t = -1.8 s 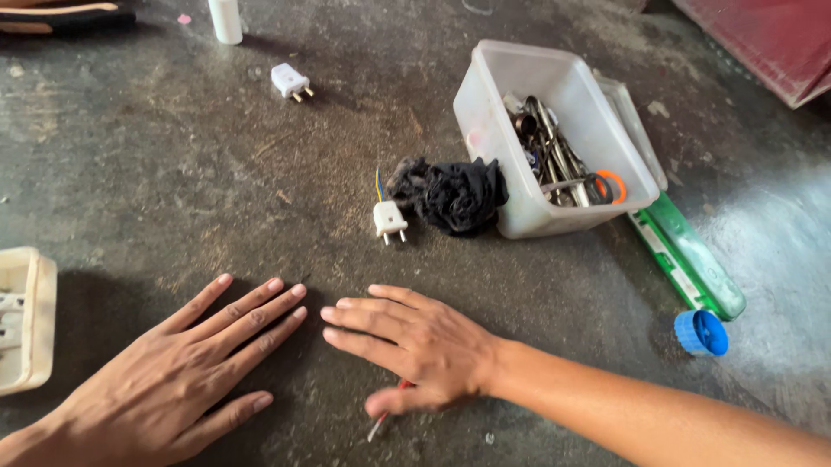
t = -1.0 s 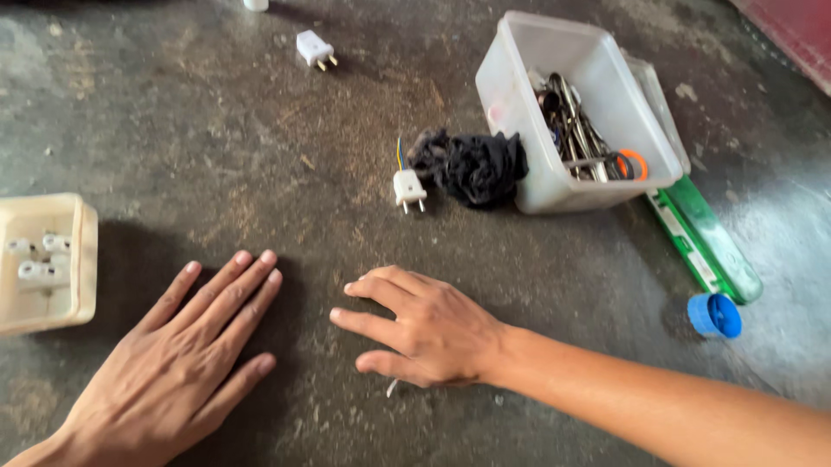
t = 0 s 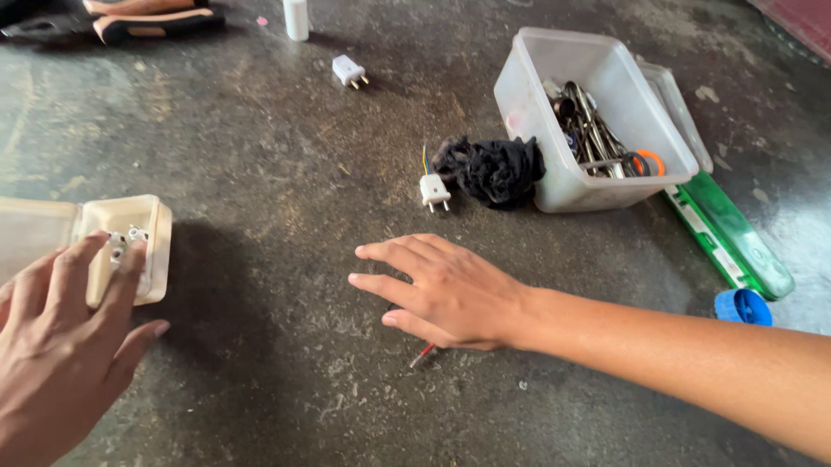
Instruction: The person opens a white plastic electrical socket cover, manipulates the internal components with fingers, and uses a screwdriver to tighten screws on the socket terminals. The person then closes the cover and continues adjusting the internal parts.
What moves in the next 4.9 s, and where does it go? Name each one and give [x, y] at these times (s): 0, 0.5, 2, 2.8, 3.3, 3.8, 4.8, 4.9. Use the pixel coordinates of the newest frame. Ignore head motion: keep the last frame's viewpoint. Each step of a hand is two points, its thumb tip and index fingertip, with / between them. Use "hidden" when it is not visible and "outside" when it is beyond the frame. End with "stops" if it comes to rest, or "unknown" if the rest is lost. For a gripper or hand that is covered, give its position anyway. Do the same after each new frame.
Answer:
white plastic socket box with hinged lid: [97, 250] [231, 246] [269, 256] [275, 314] [292, 327] stops
red and orange tester screwdriver: [435, 342] [435, 342] [435, 342] [380, 318] [339, 319] [317, 329] [312, 340] [312, 343]
left hand: [156, 321]/[139, 245] [168, 269]/[197, 222] [241, 321]/[251, 279] [293, 423]/[306, 377] [303, 382]/[302, 283] stops
right hand: [389, 326]/[359, 278] [322, 250]/[311, 220] [432, 350]/[414, 296] [390, 322]/[382, 306] [350, 333]/[337, 318] [325, 343]/[318, 324] [331, 357]/[324, 339] [325, 352]/[337, 337]

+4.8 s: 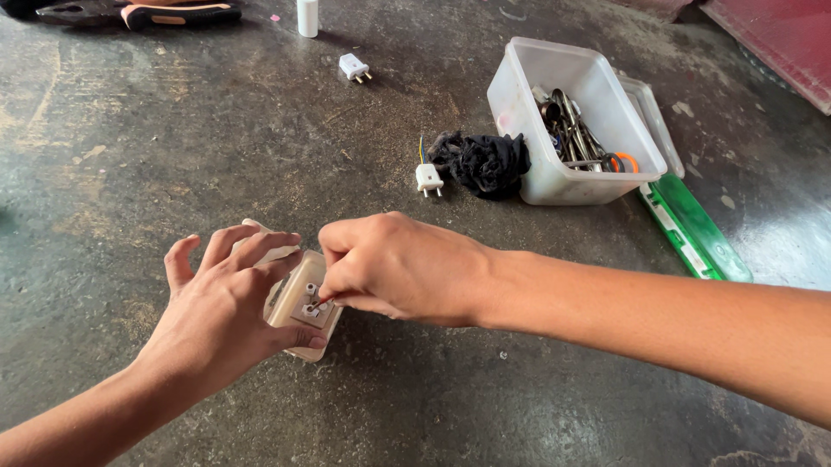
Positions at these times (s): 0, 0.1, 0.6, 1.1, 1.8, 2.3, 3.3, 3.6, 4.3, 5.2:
red and orange tester screwdriver: [321, 300] [321, 303] [313, 295] hidden hidden hidden hidden hidden [313, 302] [326, 278]
left hand: [302, 344]/[306, 258] [302, 345]/[306, 256] [300, 371]/[308, 263] [312, 373]/[310, 258] [303, 373]/[309, 275] [303, 363]/[314, 247] [301, 368]/[302, 277] [296, 366]/[316, 251] [298, 366]/[303, 290] [301, 366]/[314, 274]
right hand: [339, 314]/[332, 298] [332, 310]/[344, 298] [334, 282]/[339, 278] [354, 300]/[352, 292] [321, 290]/[317, 286] [323, 321]/[335, 315] [332, 304]/[343, 299] [322, 297]/[361, 288] [311, 294]/[322, 291] [349, 280]/[322, 265]

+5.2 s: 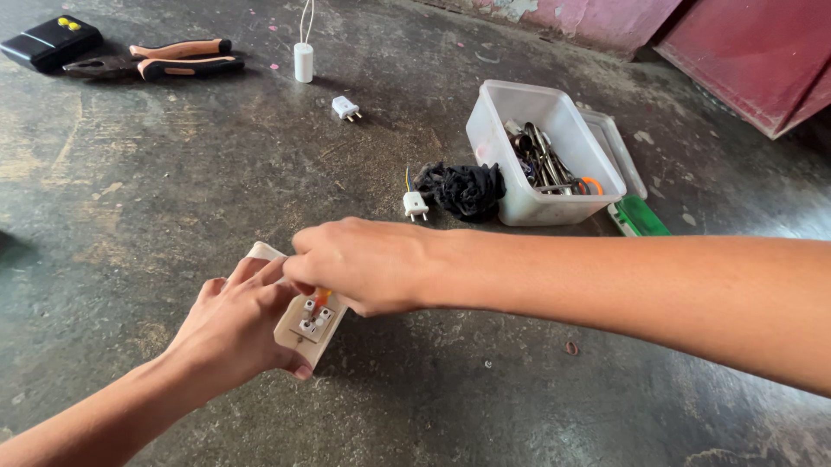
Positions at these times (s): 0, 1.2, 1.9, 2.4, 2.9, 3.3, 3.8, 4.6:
red and orange tester screwdriver: [322, 297] [310, 306] [309, 305] [308, 286] [300, 300] [354, 411] [410, 408] [349, 299]
left hand: [299, 383]/[310, 298] [299, 384]/[307, 287] [302, 384]/[311, 287] [303, 384]/[312, 284] [306, 386]/[299, 310] [299, 381]/[310, 294] [298, 378]/[307, 263] [310, 379]/[312, 265]
right hand: [343, 299]/[318, 286] [304, 306]/[343, 267] [302, 301]/[342, 273] [292, 318]/[311, 263] [310, 299]/[309, 267] [334, 322]/[317, 304] [462, 455]/[403, 436] [360, 304]/[347, 294]

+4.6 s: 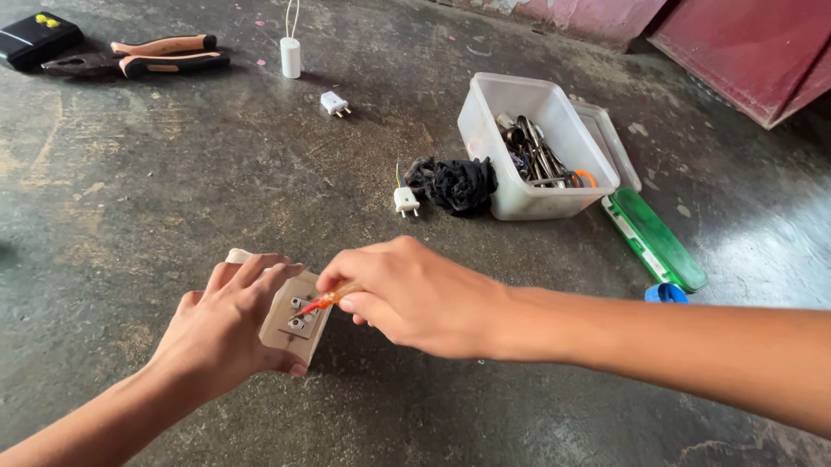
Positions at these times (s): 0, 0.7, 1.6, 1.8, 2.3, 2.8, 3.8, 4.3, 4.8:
white plastic socket box with hinged lid: [286, 314] [284, 314] [284, 317] [283, 318] [287, 316] [286, 317] [287, 317] [272, 294] [310, 314]
red and orange tester screwdriver: [331, 298] [310, 306] [303, 305] [302, 305] [304, 305] [305, 306] [318, 302] [390, 247] [399, 251]
left hand: [299, 379]/[300, 264] [301, 378]/[302, 265] [296, 381]/[290, 290] [299, 380]/[300, 269] [298, 379]/[288, 300] [300, 379]/[296, 273] [301, 380]/[301, 264] [294, 371]/[300, 308] [230, 289]/[274, 297]
right hand: [344, 303]/[331, 292] [324, 316]/[317, 301] [271, 316]/[272, 266] [294, 286]/[318, 275] [316, 307]/[307, 303] [300, 297]/[315, 276] [324, 297]/[334, 292] [403, 225]/[423, 266] [413, 236]/[409, 240]

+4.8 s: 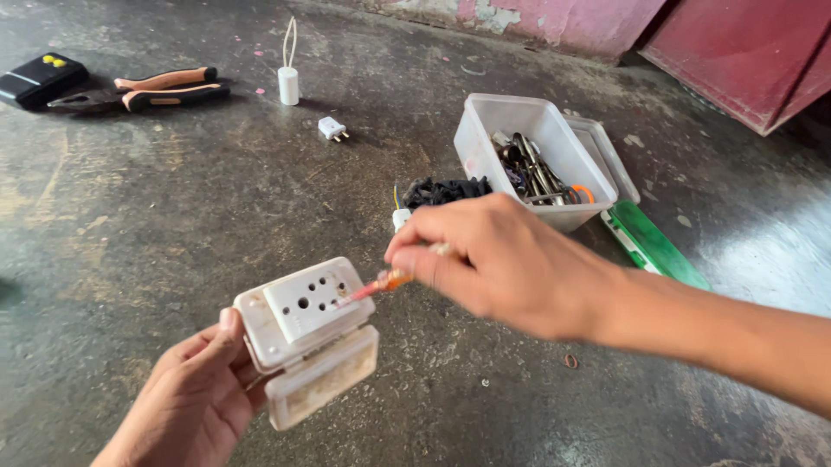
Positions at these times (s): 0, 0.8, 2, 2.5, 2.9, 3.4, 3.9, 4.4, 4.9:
white plastic socket box with hinged lid: [309, 337] [325, 331] [317, 332] [313, 335] [296, 325] [302, 320] [318, 353] [305, 369] [304, 369]
red and orange tester screwdriver: [393, 278] [351, 286] [349, 285] [339, 294] [338, 287] [340, 258] [333, 277] [311, 302] [297, 316]
left hand: [227, 316]/[272, 321] [257, 311]/[296, 304] [260, 308]/[292, 303] [260, 308]/[292, 305] [253, 299]/[278, 292] [258, 296]/[284, 285] [270, 296]/[302, 309] [286, 316]/[303, 330] [285, 315]/[303, 330]
right hand: [408, 261]/[404, 263] [372, 299]/[365, 276] [373, 303]/[368, 266] [373, 324]/[357, 288] [348, 305]/[354, 286] [381, 273]/[332, 266] [361, 290]/[339, 280] [319, 318]/[307, 307] [303, 323]/[349, 302]

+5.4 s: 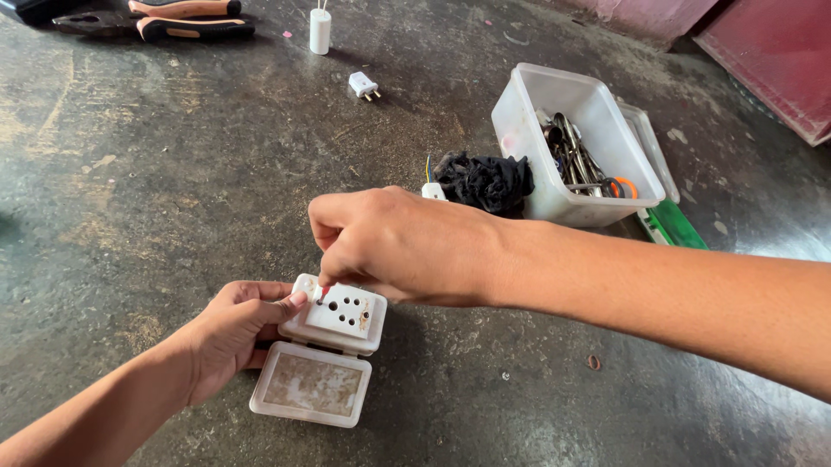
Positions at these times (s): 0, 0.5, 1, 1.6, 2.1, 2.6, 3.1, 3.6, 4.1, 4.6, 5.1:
red and orange tester screwdriver: [326, 285] [334, 283] [339, 288] [351, 274] [392, 267] [335, 265] [327, 267] [312, 274] [305, 282] [305, 273] [308, 276]
left hand: [307, 289]/[321, 300] [308, 290]/[321, 301] [309, 289]/[319, 301] [308, 288]/[315, 302] [305, 334]/[309, 246] [305, 347]/[315, 275] [310, 346]/[317, 275] [304, 345]/[312, 276] [309, 344]/[311, 273] [308, 342]/[309, 267] [307, 342]/[306, 268]
right hand: [341, 301]/[334, 288] [344, 275]/[337, 269] [346, 289]/[345, 266] [361, 266]/[353, 261] [407, 266]/[401, 252] [353, 266]/[337, 254] [341, 281]/[330, 269] [327, 291]/[319, 280] [315, 290]/[316, 283] [318, 271]/[307, 272] [327, 279]/[308, 277]

